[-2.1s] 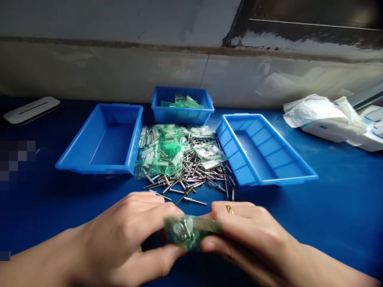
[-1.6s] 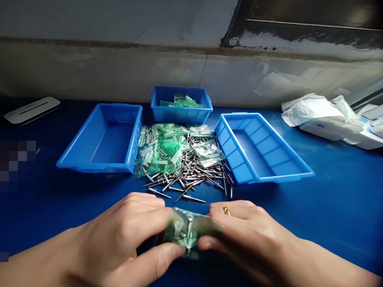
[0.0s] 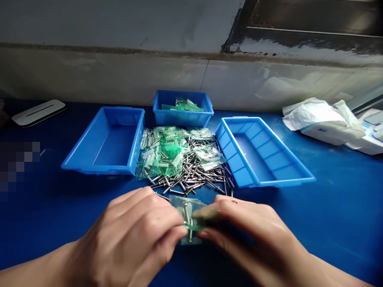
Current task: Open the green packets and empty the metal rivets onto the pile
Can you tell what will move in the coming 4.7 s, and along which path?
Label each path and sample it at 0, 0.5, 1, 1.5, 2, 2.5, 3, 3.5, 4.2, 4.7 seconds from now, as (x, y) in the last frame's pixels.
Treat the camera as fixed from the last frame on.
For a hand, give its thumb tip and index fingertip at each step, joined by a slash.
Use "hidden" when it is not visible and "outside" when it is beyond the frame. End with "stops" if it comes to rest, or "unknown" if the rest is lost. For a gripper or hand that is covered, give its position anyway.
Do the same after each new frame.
green plastic packet of hardware: (191, 218) (190, 221) (194, 218) (195, 223) (195, 223) (195, 227) (194, 228) (195, 218) (196, 216) (196, 220)
left hand: (168, 226)/(180, 233) (188, 225)/(174, 240) (180, 219)/(168, 241) (188, 228)/(174, 246) (183, 227)/(173, 245) (185, 237)/(179, 251) (182, 235)/(180, 248) (187, 239)/(182, 241) (185, 234)/(184, 250) (183, 221)/(168, 259)
right hand: (200, 226)/(199, 237) (202, 228)/(208, 252) (203, 215)/(214, 246) (200, 233)/(204, 252) (195, 237)/(201, 250) (198, 242)/(210, 263) (192, 247)/(206, 261) (196, 228)/(208, 255) (199, 226)/(204, 253) (194, 236)/(197, 254)

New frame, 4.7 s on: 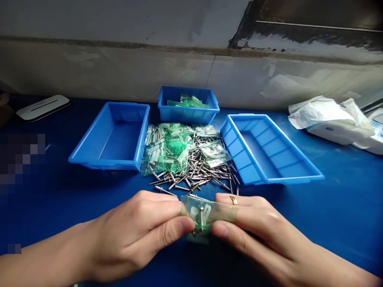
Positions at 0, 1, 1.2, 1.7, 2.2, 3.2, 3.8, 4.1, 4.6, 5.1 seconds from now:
green plastic packet of hardware: (205, 216) (201, 205) (207, 198) (206, 192) (212, 208) (211, 201) (191, 196) (209, 195) (210, 203) (208, 197)
left hand: (192, 216)/(176, 254) (186, 203)/(192, 196) (184, 204)/(192, 212) (180, 209)/(195, 180) (179, 203)/(192, 183) (177, 199)/(192, 181) (174, 202)/(205, 200) (172, 220)/(210, 229) (177, 205)/(193, 215) (178, 198)/(194, 195)
right hand: (205, 231)/(206, 250) (213, 210)/(196, 221) (215, 200)/(209, 205) (210, 217)/(196, 205) (216, 212)/(203, 232) (213, 209)/(195, 226) (210, 211)/(196, 206) (210, 209)/(195, 224) (205, 205)/(211, 212) (230, 210)/(204, 190)

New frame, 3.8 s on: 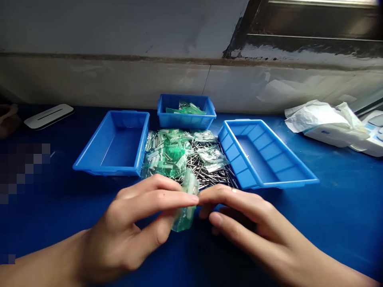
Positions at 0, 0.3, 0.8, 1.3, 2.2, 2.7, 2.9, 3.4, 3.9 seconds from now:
green plastic packet of hardware: (187, 201) (204, 200) (205, 208) (202, 202) (207, 210) (192, 202) (189, 195) (197, 90) (188, 106)
left hand: (172, 207)/(201, 205) (170, 225)/(206, 233) (175, 210)/(190, 219) (176, 203)/(190, 200) (181, 217)/(192, 187) (175, 212)/(201, 214) (168, 216)/(198, 216) (187, 252)/(191, 255) (183, 245)/(184, 255)
right hand: (206, 216)/(193, 211) (204, 214)/(192, 229) (202, 209)/(208, 217) (226, 215)/(200, 195) (209, 219)/(190, 216) (217, 207)/(206, 207) (220, 212)/(202, 206) (212, 107)/(203, 112) (190, 133)/(186, 128)

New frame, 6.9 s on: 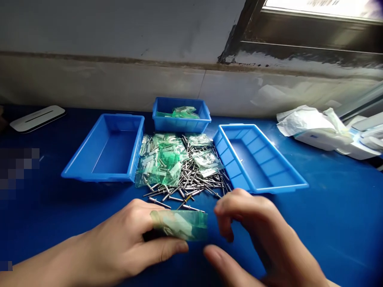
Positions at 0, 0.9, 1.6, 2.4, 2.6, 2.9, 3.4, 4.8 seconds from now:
green plastic packet of hardware: (180, 225) (190, 213) (182, 223) (178, 244) (178, 240) (180, 236) (181, 233) (187, 231)
left hand: (187, 242)/(186, 263) (180, 230)/(182, 242) (185, 233)/(177, 235) (182, 252)/(163, 254) (183, 252)/(159, 253) (183, 245)/(157, 251) (184, 242)/(158, 248) (190, 248)/(184, 259)
right hand: (192, 268)/(188, 228) (197, 220)/(219, 243) (195, 234)/(197, 236) (194, 242)/(199, 247) (200, 235)/(203, 253) (202, 231)/(204, 254) (204, 232)/(207, 255) (200, 228)/(239, 256)

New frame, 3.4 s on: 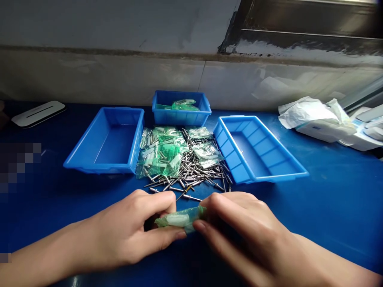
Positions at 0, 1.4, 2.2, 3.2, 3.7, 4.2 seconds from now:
green plastic packet of hardware: (181, 219) (186, 216) (197, 214) (184, 219) (187, 216) (182, 209)
left hand: (184, 228)/(159, 233) (189, 231)/(184, 243) (177, 220)/(179, 224) (180, 217)/(166, 236) (177, 221)/(156, 237) (180, 219)/(175, 235)
right hand: (203, 217)/(206, 239) (199, 214)/(237, 238) (194, 226)/(196, 241) unknown

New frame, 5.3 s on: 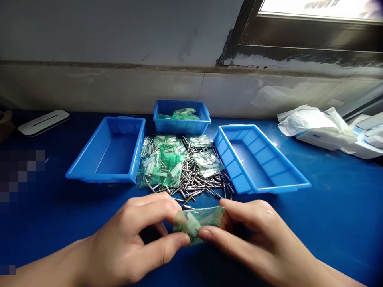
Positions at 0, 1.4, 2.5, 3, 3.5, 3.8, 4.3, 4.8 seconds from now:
green plastic packet of hardware: (198, 222) (193, 219) (199, 218) (199, 218) (208, 218) (199, 213) (197, 215) (202, 208)
left hand: (181, 231)/(185, 244) (177, 214)/(165, 246) (183, 247)/(204, 251) (184, 228)/(184, 242) (176, 240)/(206, 249) (182, 220)/(185, 210) (174, 204)/(185, 206) (175, 218)/(199, 219)
right hand: (195, 227)/(230, 247) (200, 217)/(203, 232) (199, 246)/(197, 244) (206, 218)/(195, 222) (196, 261)/(194, 229) (202, 223)/(189, 222) (209, 211)/(203, 217) (205, 217)/(205, 239)

